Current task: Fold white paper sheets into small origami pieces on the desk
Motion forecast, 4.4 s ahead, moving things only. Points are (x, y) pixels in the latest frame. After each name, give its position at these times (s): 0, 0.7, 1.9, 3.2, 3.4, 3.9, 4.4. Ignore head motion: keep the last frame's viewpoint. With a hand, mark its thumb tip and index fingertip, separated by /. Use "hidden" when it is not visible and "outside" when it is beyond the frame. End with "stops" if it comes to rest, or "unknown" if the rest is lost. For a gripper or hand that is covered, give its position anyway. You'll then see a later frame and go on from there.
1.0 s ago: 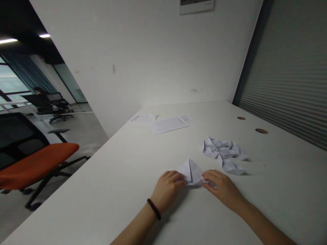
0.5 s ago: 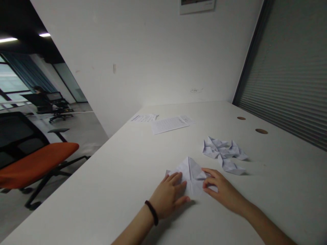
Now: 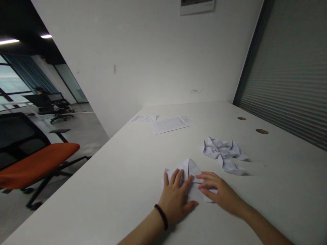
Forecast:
white origami paper: (192, 181) (186, 176) (191, 178) (192, 180) (190, 181) (190, 186) (192, 188)
left hand: (197, 206)/(194, 176) (188, 184)/(191, 171) (172, 176)/(175, 163) (193, 201)/(186, 173) (190, 190)/(188, 170) (185, 177)/(182, 164) (192, 199)/(198, 181)
right hand: (201, 188)/(199, 192) (211, 174)/(203, 169) (207, 183)/(200, 172) (204, 179)/(201, 166) (213, 177)/(199, 165) (204, 187)/(193, 176) (204, 188)/(195, 181)

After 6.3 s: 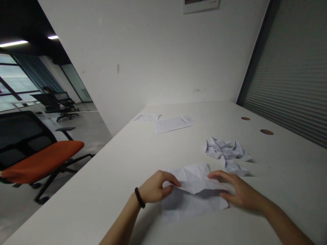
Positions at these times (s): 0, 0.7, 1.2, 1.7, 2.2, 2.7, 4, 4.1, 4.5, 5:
white origami paper: (194, 192) (199, 197) (198, 193) (171, 177) (155, 169) (147, 166) stops
white origami paper: (235, 168) (235, 168) (235, 168) (235, 168) (235, 168) (234, 166) (199, 187) stops
left hand: (174, 188)/(182, 188) (194, 199)/(193, 173) (203, 219)/(202, 183) (168, 198)/(169, 170) (184, 186)/(181, 167) (172, 178)/(173, 164) (196, 196)/(197, 183) (197, 193)/(198, 183) (192, 187)/(191, 174) (193, 191)/(197, 178)
right hand: (222, 194)/(210, 177) (210, 175)/(210, 158) (201, 191)/(196, 172) (209, 179)/(204, 167) (212, 177)/(205, 169) (237, 170)/(234, 169) (202, 186)/(202, 190) (201, 185)/(201, 189) (201, 182)/(201, 173) (203, 195)/(192, 182)

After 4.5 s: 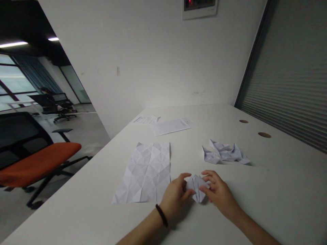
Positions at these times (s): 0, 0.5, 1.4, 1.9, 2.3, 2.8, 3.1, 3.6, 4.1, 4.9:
left hand: (191, 190)/(190, 177) (192, 195)/(196, 182) (190, 192)/(195, 175) (189, 191)/(194, 172) (196, 201)/(199, 182) (184, 188)/(192, 183) (194, 202)/(193, 203) (194, 198)/(196, 182) (194, 183)/(196, 180) (197, 210)/(196, 188)
right hand: (200, 186)/(200, 176) (202, 199)/(191, 185) (199, 189)/(194, 186) (199, 189)/(194, 187) (202, 191)/(197, 192) (203, 189)/(195, 180) (203, 195)/(197, 198) (199, 191)/(194, 184) (200, 188)/(200, 167) (204, 198)/(193, 180)

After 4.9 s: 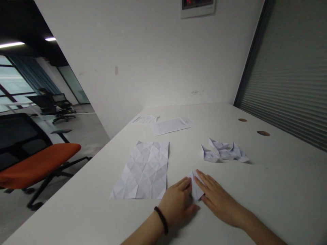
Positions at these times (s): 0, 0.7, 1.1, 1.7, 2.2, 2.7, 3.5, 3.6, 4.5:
left hand: (197, 208)/(196, 187) (184, 183)/(196, 172) (190, 198)/(191, 179) (183, 186)/(190, 175) (205, 222)/(201, 188) (194, 194)/(197, 177) (185, 181)/(185, 172) (186, 183)/(188, 180) (212, 224)/(200, 194)
right hand: (204, 197)/(193, 179) (205, 182)/(195, 173) (202, 186)/(196, 185) (204, 186)/(203, 184) (212, 204)/(197, 187) (202, 187)/(197, 169) (206, 185)/(197, 174) (203, 185)/(196, 176) (212, 197)/(197, 189)

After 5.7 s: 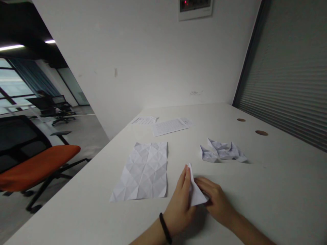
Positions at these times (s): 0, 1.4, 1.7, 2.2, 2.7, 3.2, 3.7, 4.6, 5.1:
white origami paper: (196, 189) (200, 179) (192, 181) (193, 182) (194, 181) (194, 181) (194, 182) (191, 184) (195, 186)
left hand: (196, 201)/(190, 169) (191, 192)/(190, 170) (173, 193)/(185, 170) (187, 200)/(191, 181) (185, 191)/(189, 178) (180, 188)/(188, 180) (186, 192)/(189, 182) (192, 201)/(188, 186) (192, 197)/(191, 177)
right hand: (201, 197)/(186, 185) (189, 196)/(187, 178) (205, 183)/(199, 175) (207, 187)/(198, 181) (205, 185)/(200, 176) (211, 181)/(201, 179) (206, 188)/(204, 182) (210, 190)/(206, 186) (212, 183)/(203, 174)

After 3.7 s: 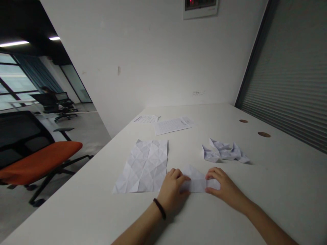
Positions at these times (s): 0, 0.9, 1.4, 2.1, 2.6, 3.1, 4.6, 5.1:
white origami paper: (196, 181) (193, 183) (197, 185) (195, 179) (195, 179) (194, 178) (194, 182) (196, 188)
left hand: (187, 190)/(191, 180) (194, 200)/(190, 184) (194, 196)/(193, 176) (174, 169)/(168, 157) (178, 182)/(187, 176) (183, 186)/(186, 191) (191, 210)/(190, 179) (175, 186)/(185, 188)
right hand: (208, 187)/(206, 181) (212, 189)/(208, 185) (215, 182)/(205, 173) (211, 181)/(205, 168) (218, 189)/(211, 189) (211, 186)/(205, 182) (205, 206)/(201, 174) (216, 185)/(212, 183)

